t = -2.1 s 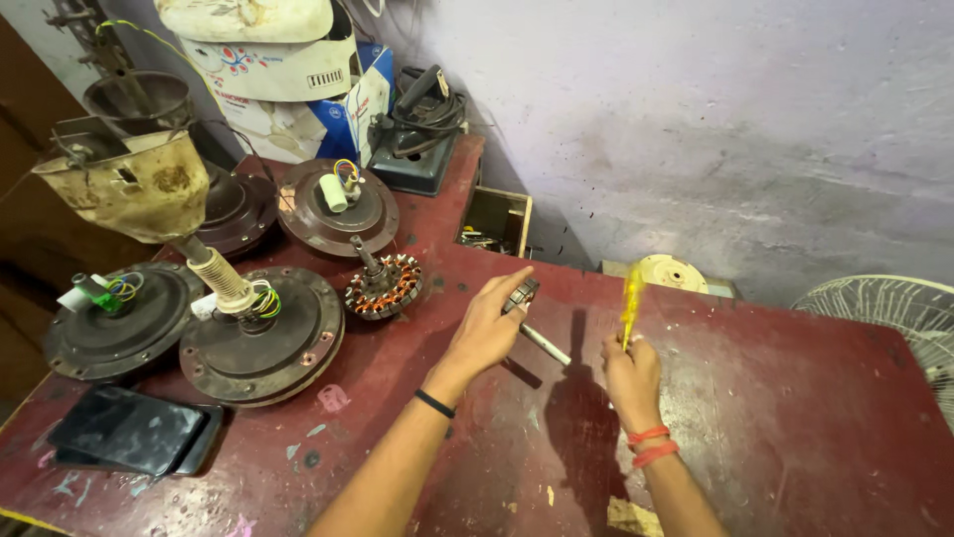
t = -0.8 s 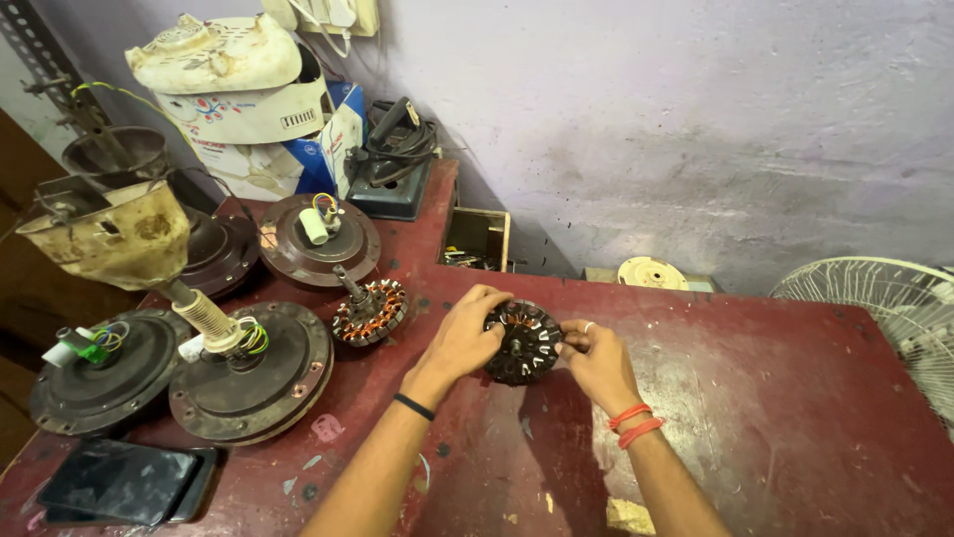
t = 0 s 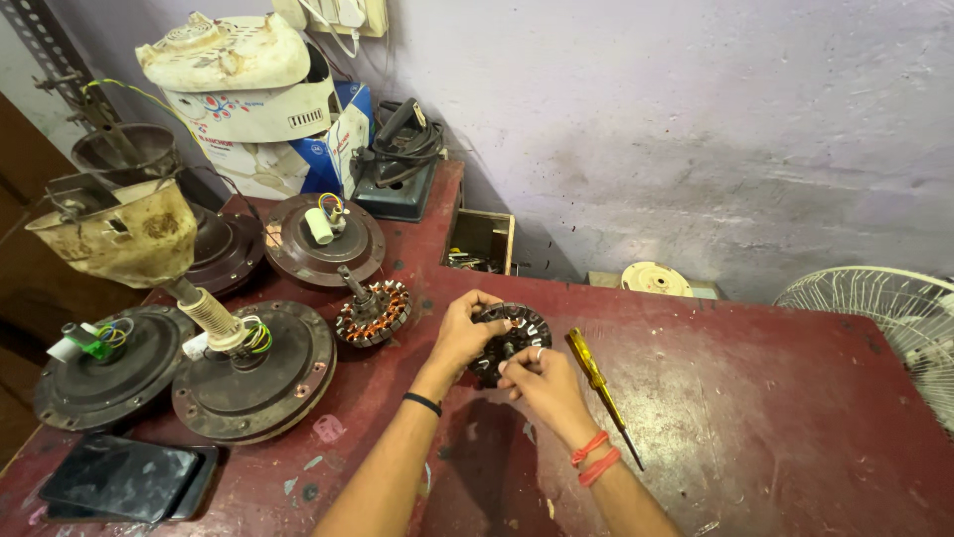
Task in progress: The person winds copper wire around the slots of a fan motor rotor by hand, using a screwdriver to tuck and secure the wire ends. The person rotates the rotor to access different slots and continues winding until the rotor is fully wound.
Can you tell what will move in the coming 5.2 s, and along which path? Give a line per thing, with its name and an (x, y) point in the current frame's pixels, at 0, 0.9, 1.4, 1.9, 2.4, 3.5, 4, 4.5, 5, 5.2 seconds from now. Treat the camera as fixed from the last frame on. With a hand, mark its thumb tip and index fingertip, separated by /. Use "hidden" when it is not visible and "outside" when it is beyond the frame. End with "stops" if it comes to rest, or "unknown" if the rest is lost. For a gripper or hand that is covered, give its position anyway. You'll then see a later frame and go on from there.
thin copper wire strand: hidden hidden hidden hidden hidden (501, 385) (528, 395) hidden hidden hidden
left hand: (506, 323)/(501, 309) (498, 330)/(484, 311) (517, 348)/(500, 323) (506, 350)/(519, 319) (505, 342)/(510, 305) (512, 331)/(507, 316) (510, 333)/(507, 324) (500, 324)/(506, 323) (508, 338)/(507, 325) (513, 342)/(508, 326)
right hand: (504, 365)/(506, 374) (544, 339)/(538, 347) (534, 302)/(543, 304) (515, 294)/(522, 298) (515, 334)/(522, 336) (508, 409)/(511, 408) (555, 427)/(555, 424) (533, 376)/(539, 371) (534, 363)/(528, 367) (550, 331)/(549, 338)

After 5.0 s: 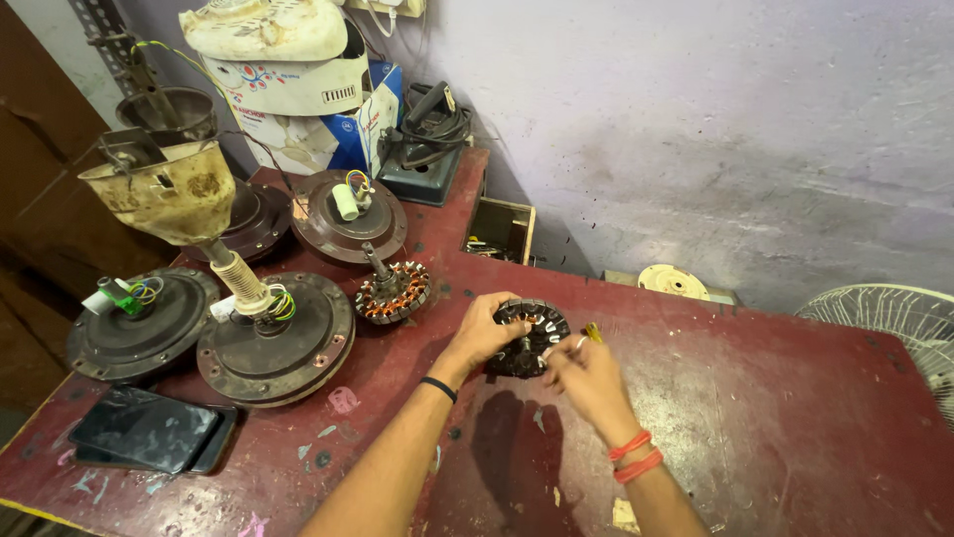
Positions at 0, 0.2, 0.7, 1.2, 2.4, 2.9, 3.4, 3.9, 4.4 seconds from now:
black fan motor rotor with metal shaft: (528, 337) (527, 340) (533, 344) (545, 348) (529, 334) stops
left hand: (526, 328)/(525, 315) (531, 332)/(526, 316) (535, 339)/(531, 319) (542, 347)/(541, 327) (527, 331)/(531, 302) (517, 330)/(519, 317) (530, 320)/(523, 302) stops
right hand: (550, 355)/(544, 358) (569, 324)/(568, 331) (557, 300)/(562, 304) (550, 303)/(554, 303) (537, 338)/(538, 330) (533, 357)/(532, 355) (530, 402)/(545, 372) (560, 417)/(556, 433) (600, 417)/(592, 430)

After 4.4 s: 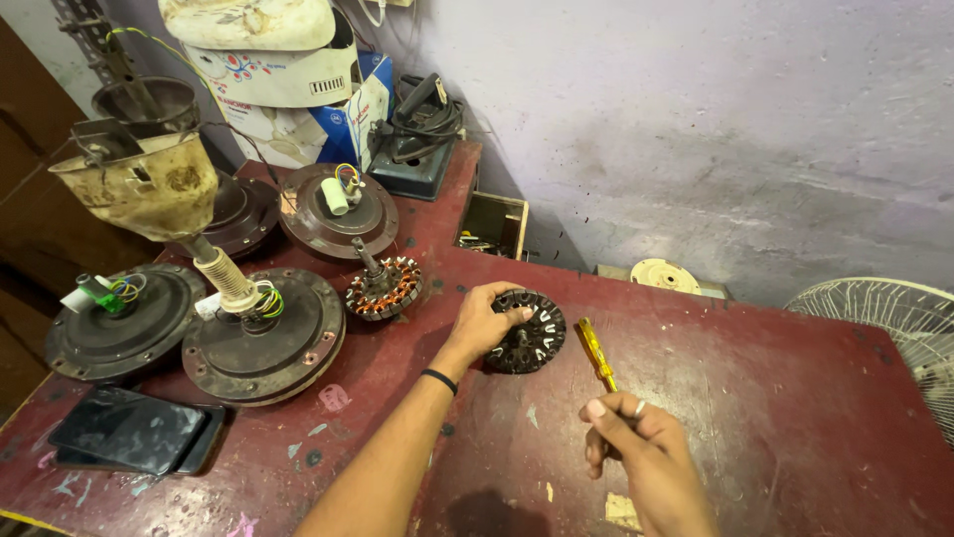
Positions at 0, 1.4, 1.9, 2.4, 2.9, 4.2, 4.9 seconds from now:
thin copper wire strand: hidden (535, 290) (540, 283) (530, 301) (517, 313) (528, 407) (518, 397)
left hand: (526, 312)/(523, 295) (524, 285)/(528, 278) (539, 277)/(537, 279) (526, 274)/(525, 276) (520, 275)/(520, 279) (505, 282)/(504, 287) (514, 283)/(512, 283)
right hand: (594, 409)/(586, 421) (549, 276)/(553, 282) (549, 277)/(549, 284) (532, 319)/(530, 317) (515, 320)/(515, 317) (520, 321)/(521, 323) (524, 301)/(526, 309)

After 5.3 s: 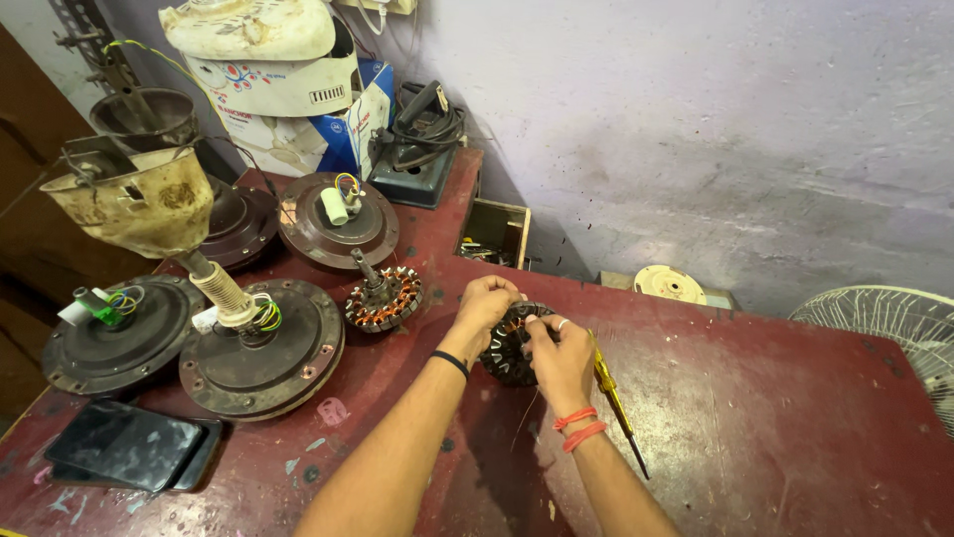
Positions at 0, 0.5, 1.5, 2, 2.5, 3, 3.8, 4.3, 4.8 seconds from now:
left hand: (519, 297)/(515, 295) (512, 298)/(513, 297) (528, 308)/(528, 290) (527, 328)/(529, 300) (538, 333)/(537, 301) (508, 302)/(518, 294) (510, 302)/(515, 295) (513, 314)/(524, 299) (511, 331)/(527, 300)
right hand: (531, 319)/(528, 330) (531, 331)/(526, 345) (521, 362)/(526, 361) (526, 384)/(527, 394) (523, 385)/(526, 390) (539, 389)/(540, 400) (558, 411)/(559, 424) (562, 440)/(562, 451) (639, 425)/(632, 428)

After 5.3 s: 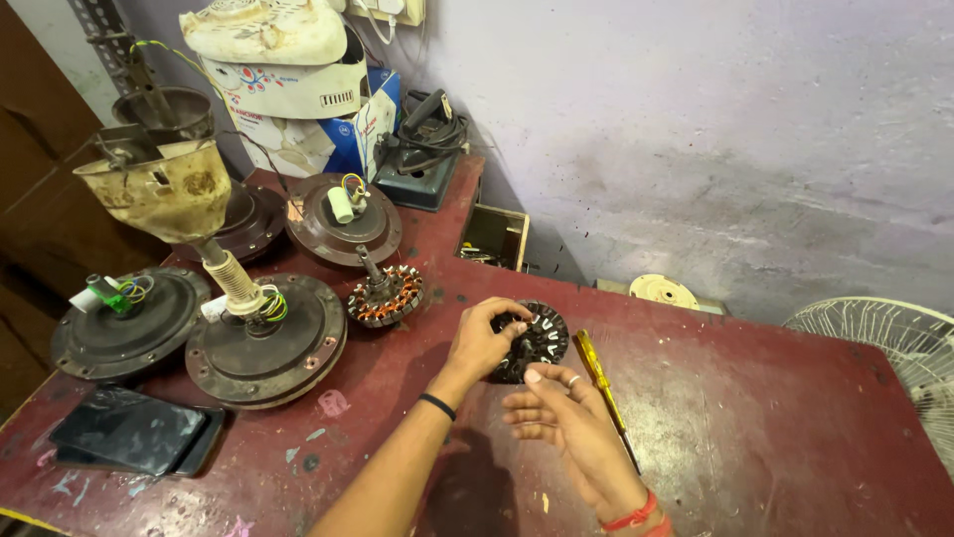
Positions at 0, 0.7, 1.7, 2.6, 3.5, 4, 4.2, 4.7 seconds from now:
left hand: (524, 327)/(527, 315) (527, 330)/(531, 319) (534, 325)/(528, 319) (516, 285)/(523, 289) (521, 295)/(535, 301) (509, 300)/(517, 307) stops
right hand: (539, 381)/(529, 380) (804, 446)/(764, 425) (572, 317)/(574, 321) (550, 294)/(554, 292) (561, 307)/(559, 308) (539, 321)/(542, 322) (538, 326)/(542, 325) (532, 347)/(537, 350)

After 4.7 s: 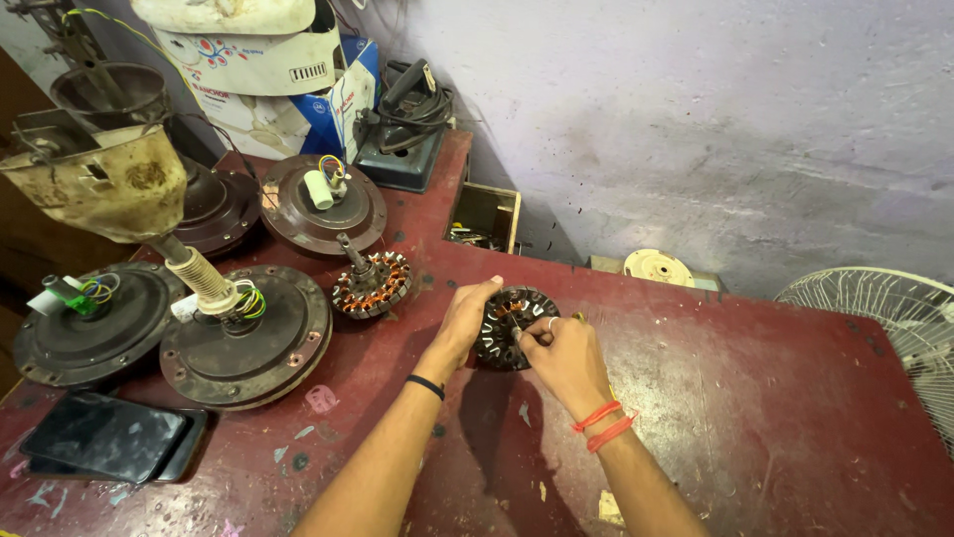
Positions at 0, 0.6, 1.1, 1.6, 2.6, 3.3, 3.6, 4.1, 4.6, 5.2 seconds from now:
thin copper wire strand: (516, 325) (515, 331) (517, 359) (509, 401) hidden hidden (503, 324) (502, 371) (502, 419) (494, 347)
left hand: (495, 279)/(508, 299) (524, 313)/(521, 289) (519, 317)/(523, 289) (519, 315)/(519, 287) (517, 314)/(518, 288) (515, 308)/(519, 289) (509, 300)/(518, 289) (511, 299)/(523, 294) (510, 303)/(519, 296) (509, 307)/(518, 297)
right hand: (523, 335)/(529, 336) (515, 334)/(521, 338) (527, 393)/(522, 398) (503, 497)/(522, 494) (537, 333)/(536, 342) (524, 348)/(528, 348) (500, 328)/(511, 341) (500, 328)/(506, 333) (498, 534)/(500, 533) (482, 357)/(476, 365)

